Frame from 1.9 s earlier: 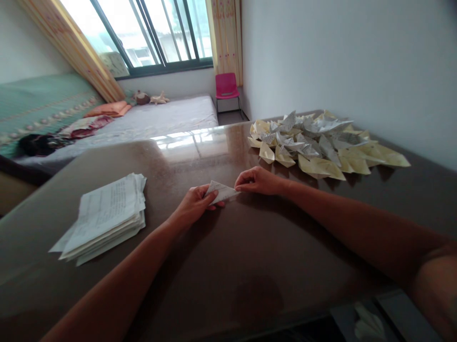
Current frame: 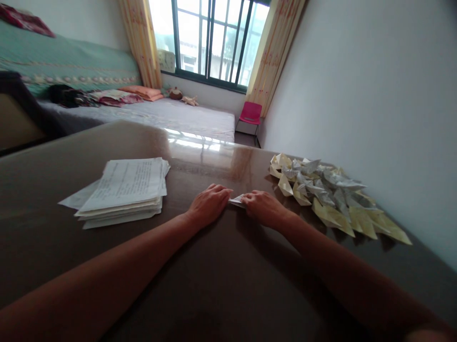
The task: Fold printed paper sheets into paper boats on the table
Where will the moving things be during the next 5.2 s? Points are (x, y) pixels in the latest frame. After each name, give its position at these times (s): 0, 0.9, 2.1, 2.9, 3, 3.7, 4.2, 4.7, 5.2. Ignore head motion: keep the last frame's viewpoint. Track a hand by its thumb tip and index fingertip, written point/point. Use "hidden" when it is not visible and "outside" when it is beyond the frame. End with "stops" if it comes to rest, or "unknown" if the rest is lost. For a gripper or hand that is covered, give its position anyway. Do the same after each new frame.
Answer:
left hand: (230, 196)/(234, 194) (232, 201)/(237, 191) (233, 209)/(235, 210) (233, 218)/(239, 216) (233, 217)/(239, 215) (235, 214)/(234, 213) (232, 211)/(235, 207) (231, 202)/(231, 200) (226, 210)/(234, 208)
right hand: (247, 207)/(243, 206) (234, 208)/(237, 198) (250, 210)/(242, 205) (247, 207)/(236, 197) (244, 219)/(234, 198) (245, 224)/(237, 203) (246, 206)/(244, 209) (244, 203)/(246, 201) (247, 210)/(242, 208)

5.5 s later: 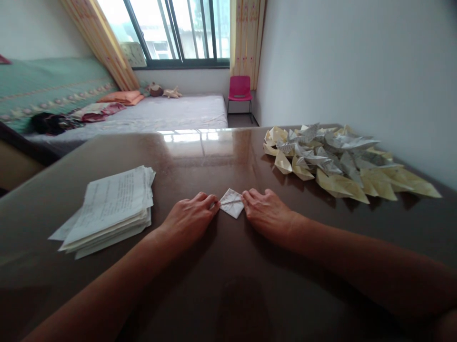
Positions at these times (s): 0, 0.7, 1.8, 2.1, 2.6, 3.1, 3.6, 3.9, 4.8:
left hand: (211, 214)/(222, 209) (219, 209)/(221, 208) (218, 201)/(223, 195) (221, 210)/(225, 211) (220, 199)/(222, 195) (220, 206)/(226, 204) (210, 215)/(220, 209) (210, 215)/(219, 211) (220, 199)/(223, 196)
right hand: (250, 211)/(247, 212) (237, 200)/(237, 199) (237, 199)/(236, 196) (241, 208)/(239, 207) (236, 198)/(243, 200) (235, 199)/(240, 195) (247, 212)/(244, 214) (246, 217)/(248, 220) (234, 200)/(228, 193)

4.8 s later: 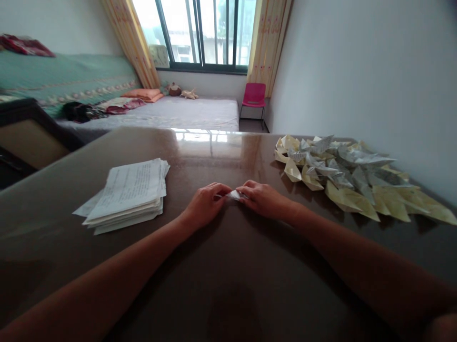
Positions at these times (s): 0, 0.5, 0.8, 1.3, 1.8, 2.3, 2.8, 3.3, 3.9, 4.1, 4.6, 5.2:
left hand: (229, 197)/(232, 194) (239, 201)/(234, 191) (231, 197)/(230, 191) (228, 204)/(231, 202) (230, 207)/(232, 207) (226, 199)/(229, 201) (224, 208)/(230, 206) (227, 216)/(227, 217) (227, 200)/(232, 196) (230, 200)/(231, 198) (228, 193)/(222, 204) (227, 194)/(228, 195)
right hand: (242, 200)/(236, 193) (241, 198)/(239, 191) (239, 198)/(237, 189) (245, 205)/(239, 203) (239, 206)/(239, 205) (239, 204)/(238, 202) (238, 203)/(238, 202) (235, 199)/(237, 196) (234, 198)/(237, 194) (231, 194)/(234, 191) (234, 194)/(237, 197) (231, 191)/(231, 192)

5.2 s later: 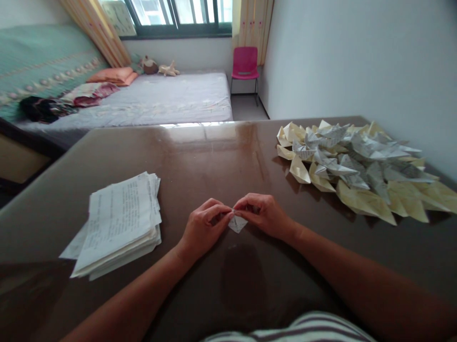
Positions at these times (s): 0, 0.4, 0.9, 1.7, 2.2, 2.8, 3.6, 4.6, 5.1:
white printed paper folded into a boat: (236, 221) (235, 221) (230, 197) (234, 200) (236, 202) (233, 207) (241, 206) (242, 200) (239, 204)
left hand: (232, 215)/(232, 215) (229, 215)/(228, 218) (209, 195)/(211, 197) (225, 210)/(221, 212) (227, 212)/(222, 215) (228, 212)/(220, 206) (226, 215)/(227, 215) (232, 219)/(237, 202) (225, 210)/(227, 197)
right hand: (236, 213)/(236, 213) (237, 211)/(239, 214) (251, 187)/(253, 190) (251, 193)/(253, 192) (239, 213)/(243, 186) (239, 214)/(235, 204) (244, 218)/(245, 206) (240, 233)/(248, 203) (254, 205)/(253, 200)

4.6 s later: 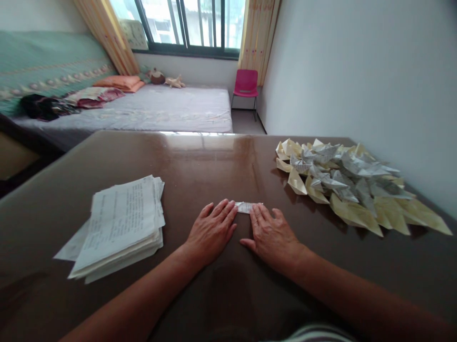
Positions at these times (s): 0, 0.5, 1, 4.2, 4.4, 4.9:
left hand: (234, 225)/(239, 209) (228, 216)/(231, 203) (232, 220)/(235, 219) (131, 227)/(133, 226) (126, 224)/(128, 225) (135, 233)/(133, 232)
right hand: (242, 240)/(249, 211) (256, 212)/(255, 208) (252, 212)/(249, 214) (280, 250)/(269, 241) (282, 245)/(267, 243) (269, 250)/(259, 251)

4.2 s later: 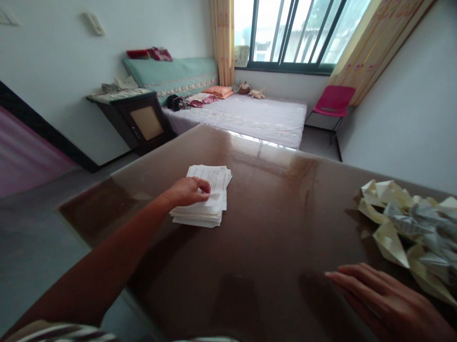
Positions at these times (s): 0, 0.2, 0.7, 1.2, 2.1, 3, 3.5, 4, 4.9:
white printed paper sheet: (203, 188) (203, 188) (203, 188) (203, 188) (203, 189) (204, 188) (203, 188) (222, 204) (307, 222)
left hand: (208, 197)/(208, 197) (208, 193)/(206, 194) (208, 202)/(206, 201) (209, 205)/(207, 202) (207, 205)/(208, 205) (211, 212)/(210, 204) (208, 209)/(209, 207) (231, 220)/(233, 220) (284, 229)/(284, 232)
right hand: (345, 303)/(330, 283) (346, 301)/(324, 284) (327, 292)/(313, 285) (323, 297)/(312, 291) (327, 292)/(311, 286) (330, 294)/(313, 287) (327, 293)/(312, 286) (325, 284)/(305, 272) (330, 242)/(329, 254)

